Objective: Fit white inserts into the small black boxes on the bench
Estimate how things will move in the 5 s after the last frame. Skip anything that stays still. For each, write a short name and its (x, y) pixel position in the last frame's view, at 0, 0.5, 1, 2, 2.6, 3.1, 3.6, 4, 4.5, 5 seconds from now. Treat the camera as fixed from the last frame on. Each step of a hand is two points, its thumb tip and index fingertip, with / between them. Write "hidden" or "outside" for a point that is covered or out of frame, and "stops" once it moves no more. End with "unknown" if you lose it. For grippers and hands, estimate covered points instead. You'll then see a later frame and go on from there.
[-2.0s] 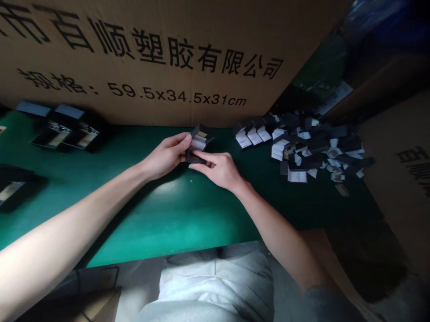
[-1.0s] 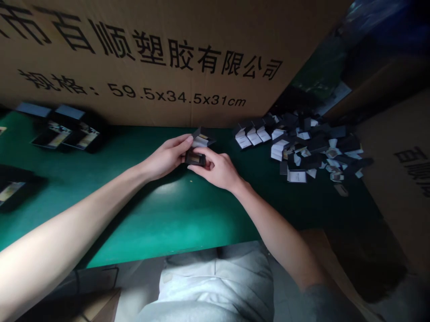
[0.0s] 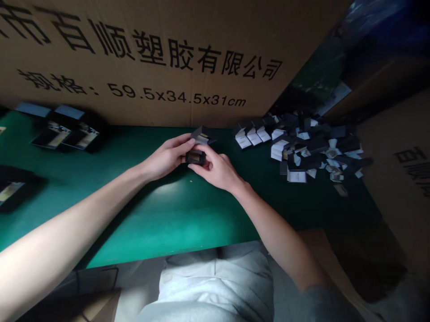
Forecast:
left hand: (201, 141)/(203, 143) (200, 149)/(204, 141) (200, 149)/(204, 141) (200, 150)/(204, 141) (199, 149)/(202, 140) (201, 148)/(206, 142) (201, 150)/(208, 146) (199, 147)/(203, 142) stops
right hand: (190, 167)/(189, 149) (191, 166)/(191, 149) (190, 167)/(191, 150) (192, 164)/(192, 140) (193, 164)/(196, 138) (193, 164)/(192, 139) (192, 166)/(191, 141) (193, 163)/(198, 138) (192, 164)/(197, 138) (281, 181)/(275, 175)

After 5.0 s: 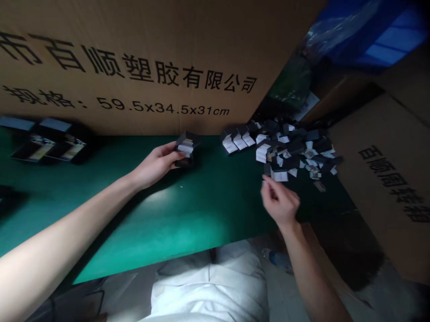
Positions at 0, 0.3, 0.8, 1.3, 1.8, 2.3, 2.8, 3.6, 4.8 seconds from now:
white box insert: (315, 174) (315, 174) (314, 172) (314, 171) (341, 166) (198, 144) (201, 148) (201, 158) (195, 153)
left hand: (189, 153)/(192, 146) (188, 152)/(191, 146) (188, 152)/(192, 145) (188, 152)/(191, 145) (187, 153)/(191, 147) (183, 147)/(185, 140) (184, 147)/(185, 141) (193, 159)/(193, 144) (192, 155)/(190, 143)
right hand: (265, 182)/(261, 177) (317, 176)/(323, 172) (312, 176)/(311, 170) (314, 172)/(309, 165) (336, 175)/(342, 167) (197, 150)/(202, 144) (201, 155)/(203, 138) (200, 165)/(197, 154) (202, 150)/(198, 150)

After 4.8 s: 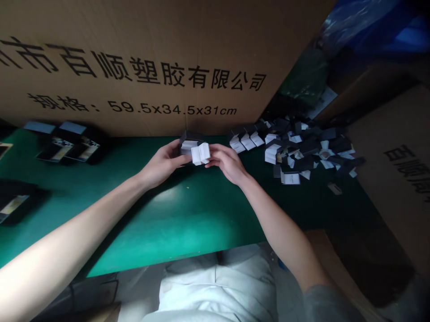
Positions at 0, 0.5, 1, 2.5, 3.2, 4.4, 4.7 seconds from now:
small black hinged box: (189, 146) (189, 146) (189, 146) (192, 148) (191, 150) (178, 158) (179, 157)
white box insert: (201, 154) (201, 155) (199, 154) (202, 154) (202, 155) (210, 153) (210, 153)
left hand: (198, 156)/(196, 143) (197, 156)/(195, 144) (196, 156)/(194, 145) (189, 144)/(194, 147) (193, 147)/(195, 145) stops
right hand: (208, 151)/(204, 150) (207, 148)/(206, 146) (201, 153)/(203, 148) (201, 158)/(201, 148) (199, 161)/(202, 153) (209, 158)/(208, 150) (209, 159)/(208, 150)

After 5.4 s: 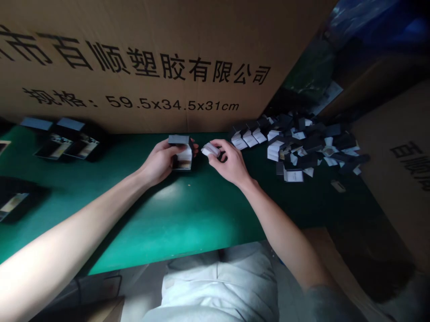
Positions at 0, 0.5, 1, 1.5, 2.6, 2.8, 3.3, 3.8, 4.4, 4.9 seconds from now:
small black hinged box: (181, 153) (179, 153) (180, 153) (184, 153) (190, 154) (190, 154) (190, 156) (189, 154) (196, 145) (198, 149)
white box insert: (211, 150) (211, 151) (211, 151) (209, 153) (194, 170) (194, 169) (189, 170) (188, 167) (200, 154) (201, 158)
left hand: (190, 147)/(192, 143) (189, 149)/(188, 145) (187, 147)/(187, 144) (184, 145)/(190, 140) (196, 147)/(200, 145) (196, 147)/(200, 146) (196, 150)/(199, 149) (192, 145)/(198, 144) (197, 155)/(200, 135) (201, 164)/(198, 133)
right hand: (210, 156)/(209, 146) (210, 156)/(209, 146) (210, 156)/(208, 147) (208, 157)/(207, 150) (198, 175)/(192, 169) (198, 172)/(191, 167) (194, 173)/(183, 168) (193, 169)/(183, 164) (204, 159)/(200, 154) (197, 162)/(203, 156)

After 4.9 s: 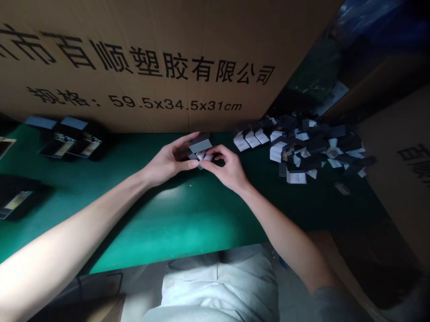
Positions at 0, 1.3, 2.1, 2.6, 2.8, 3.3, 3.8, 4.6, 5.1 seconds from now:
white box insert: (203, 158) (201, 153) (199, 151) (198, 154) (198, 156) (196, 156) (196, 156) (198, 156) (197, 152)
left hand: (203, 165)/(200, 133) (198, 153)/(200, 138) (201, 160)/(202, 134) (202, 162)/(199, 133) (202, 165)/(200, 134) (198, 166)/(204, 138) (193, 165)/(204, 138) (200, 155)/(207, 144) (200, 154)/(201, 141)
right hand: (198, 162)/(205, 156) (206, 158)/(204, 155) (206, 159)/(200, 155) (206, 162)/(197, 156) (206, 163)/(198, 158) (202, 165)/(197, 160) (202, 165)/(196, 160) (201, 164)/(194, 160) (198, 158)/(208, 164)

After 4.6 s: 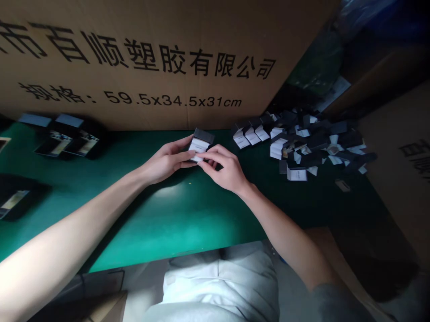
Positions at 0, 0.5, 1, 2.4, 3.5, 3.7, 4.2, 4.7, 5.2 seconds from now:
small black hinged box: (200, 145) (197, 141) (196, 144) (199, 150) (193, 157) (191, 159) (193, 162) (206, 161) (211, 155)
white box insert: (197, 154) (196, 149) (196, 152) (199, 159) (194, 166) (193, 169) (192, 170) (203, 169) (207, 161)
left hand: (199, 152)/(206, 141) (199, 151)/(200, 138) (197, 155)/(199, 142) (201, 152)/(204, 150) (200, 154)/(195, 152) (202, 155)/(195, 152) (203, 155)/(199, 159) (201, 160)/(198, 152) (206, 164)/(206, 147)
right hand: (200, 162)/(194, 157) (197, 155)/(207, 161) (197, 157)/(202, 166) (199, 152)/(207, 165) (195, 164)/(207, 172) (194, 166)/(206, 177) (197, 160)/(209, 169) (207, 155)/(204, 141) (215, 149)/(213, 134)

